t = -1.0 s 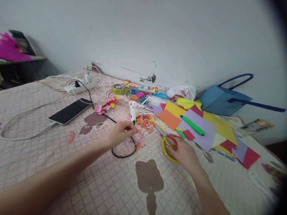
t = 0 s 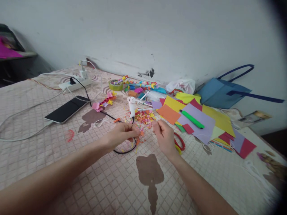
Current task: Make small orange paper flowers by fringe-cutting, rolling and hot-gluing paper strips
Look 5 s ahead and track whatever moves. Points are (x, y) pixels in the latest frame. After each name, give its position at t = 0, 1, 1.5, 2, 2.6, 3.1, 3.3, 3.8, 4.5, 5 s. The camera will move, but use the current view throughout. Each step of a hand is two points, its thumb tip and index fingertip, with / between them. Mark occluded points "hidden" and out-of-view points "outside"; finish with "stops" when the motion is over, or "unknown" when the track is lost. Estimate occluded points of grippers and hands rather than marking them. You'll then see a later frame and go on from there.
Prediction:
small orange paper strip: (140, 134) (136, 142) (137, 139) (138, 139) (140, 136) (139, 140) (140, 137) (139, 137) (138, 136) (138, 133)
left hand: (142, 132)/(139, 137) (137, 141)/(136, 145) (138, 138)/(136, 141) (138, 137)/(137, 142) (138, 135)/(137, 138) (138, 137)/(138, 140) (140, 135)/(140, 139) (140, 136)/(137, 139) (139, 135)/(137, 138) (139, 133)/(138, 137)
right hand: (154, 123)/(155, 132) (141, 142)/(134, 141) (139, 141)/(139, 137) (139, 140)/(141, 139) (141, 139)/(142, 138) (141, 138)/(142, 139) (142, 138)/(143, 139) (143, 138)/(142, 139) (141, 140)/(138, 137) (143, 139)/(138, 136)

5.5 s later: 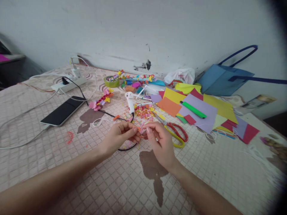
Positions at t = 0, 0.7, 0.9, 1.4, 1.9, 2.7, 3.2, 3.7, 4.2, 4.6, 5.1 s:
small orange paper strip: (139, 129) (140, 134) (140, 133) (140, 134) (139, 134) (140, 135) (139, 135) (139, 135) (140, 137) (139, 133) (137, 136)
left hand: (140, 129)/(139, 133) (142, 134)/(141, 136) (142, 133)/(141, 137) (143, 135)/(141, 137) (141, 134)/(140, 137) (142, 134)/(140, 137) (141, 134)/(139, 137) (139, 134)/(138, 138) (142, 137)/(139, 138) (139, 133)/(135, 137) (111, 120)/(109, 122)
right hand: (148, 130)/(143, 130) (142, 132)/(143, 135) (142, 132)/(143, 135) (141, 132)/(143, 135) (142, 133)/(143, 135) (141, 133)/(142, 136) (142, 131)/(143, 134) (142, 134)/(142, 136) (142, 135)/(142, 136) (143, 132)/(142, 135) (141, 132)/(140, 133)

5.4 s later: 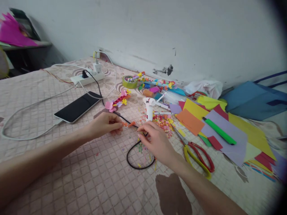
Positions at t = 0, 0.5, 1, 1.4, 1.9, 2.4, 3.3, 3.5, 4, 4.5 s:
orange fringed paper flower: (129, 125) (125, 130) (130, 137) (129, 139) (130, 141) (129, 143) (128, 143) (128, 143) (124, 138) (123, 138)
left hand: (125, 125)/(122, 129) (123, 131)/(121, 135) (127, 135)/(126, 138) (127, 135)/(125, 139) (128, 136)/(126, 141) (127, 136)/(124, 137) (127, 136)/(125, 135) (127, 134)/(125, 136) (124, 130)/(122, 128) (122, 132)/(121, 129)
right hand: (141, 134)/(138, 134) (131, 123)/(128, 125) (129, 136)/(131, 131) (128, 137)/(130, 134) (129, 134)/(131, 138) (128, 136)/(130, 140) (128, 136)/(130, 141) (128, 135)/(129, 141) (135, 132)/(134, 136) (129, 131)/(127, 139)

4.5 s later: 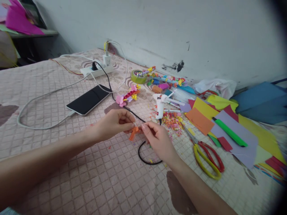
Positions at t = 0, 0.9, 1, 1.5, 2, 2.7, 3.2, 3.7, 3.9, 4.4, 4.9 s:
white hot glue gun: (161, 101) (161, 101) (161, 101) (161, 101) (161, 102) (162, 118) (157, 122) (156, 122) (155, 122) (155, 122) (161, 119)
orange fringed paper flower: (134, 133) (135, 135) (135, 133) (135, 133) (134, 129) (129, 120) (129, 121) (129, 121) (129, 121) stops
left hand: (136, 127)/(134, 124) (138, 129)/(136, 125) (137, 128)/(135, 123) (138, 127)/(136, 123) (135, 123)/(132, 121) (131, 114)/(128, 115) stops
right hand: (142, 126)/(140, 134) (139, 129)/(139, 135) (140, 127)/(140, 134) (140, 128)/(140, 134) (156, 110)/(161, 112) (161, 131)/(159, 132) (155, 134)/(149, 126) (154, 132)/(148, 129) (155, 132)/(149, 132) (155, 132)/(148, 128) (159, 128)/(159, 129)

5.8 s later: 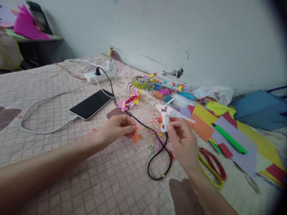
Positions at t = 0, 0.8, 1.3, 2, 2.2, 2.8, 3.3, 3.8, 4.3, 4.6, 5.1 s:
orange fringed paper flower: (136, 134) (137, 138) (137, 138) (137, 138) (137, 138) (139, 137) (142, 130) (143, 128) (139, 127) (139, 128) (136, 121)
left hand: (139, 127)/(136, 127) (141, 131)/(137, 130) (140, 131)/(137, 130) (140, 132)/(138, 130) (140, 132)/(139, 130) (141, 130)/(139, 128) (141, 129)/(138, 125) (143, 134)/(143, 132) (141, 128)/(139, 130) (142, 128)/(138, 129) (137, 122)/(136, 124)
right hand: (169, 126)/(168, 128) (141, 132)/(143, 137) (141, 133)/(142, 137) (141, 132)/(141, 135) (140, 134)/(140, 137) (147, 129)/(148, 130) (145, 133)/(150, 128) (145, 132)/(143, 124) (141, 134)/(140, 121) (143, 134)/(138, 123) (156, 123)/(153, 130)

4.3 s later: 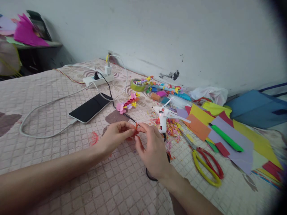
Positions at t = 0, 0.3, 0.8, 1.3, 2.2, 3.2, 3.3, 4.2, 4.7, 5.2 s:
white hot glue gun: (163, 115) (163, 115) (163, 115) (163, 115) (163, 113) (159, 131) (159, 131) (158, 129) (163, 126) (156, 130)
orange fringed paper flower: (137, 129) (137, 130) (134, 123) stops
left hand: (138, 130)/(137, 131) (139, 130)/(136, 131) (135, 125)/(134, 126) (132, 122)/(130, 124) stops
right hand: (139, 136)/(137, 123) (140, 136)/(135, 125) (153, 125)/(150, 131) (142, 139)/(142, 140) (159, 121)/(163, 120) (155, 143)/(154, 133) (155, 143)/(153, 134) (155, 140)/(153, 139) (158, 137)/(155, 140) (152, 140)/(151, 140)

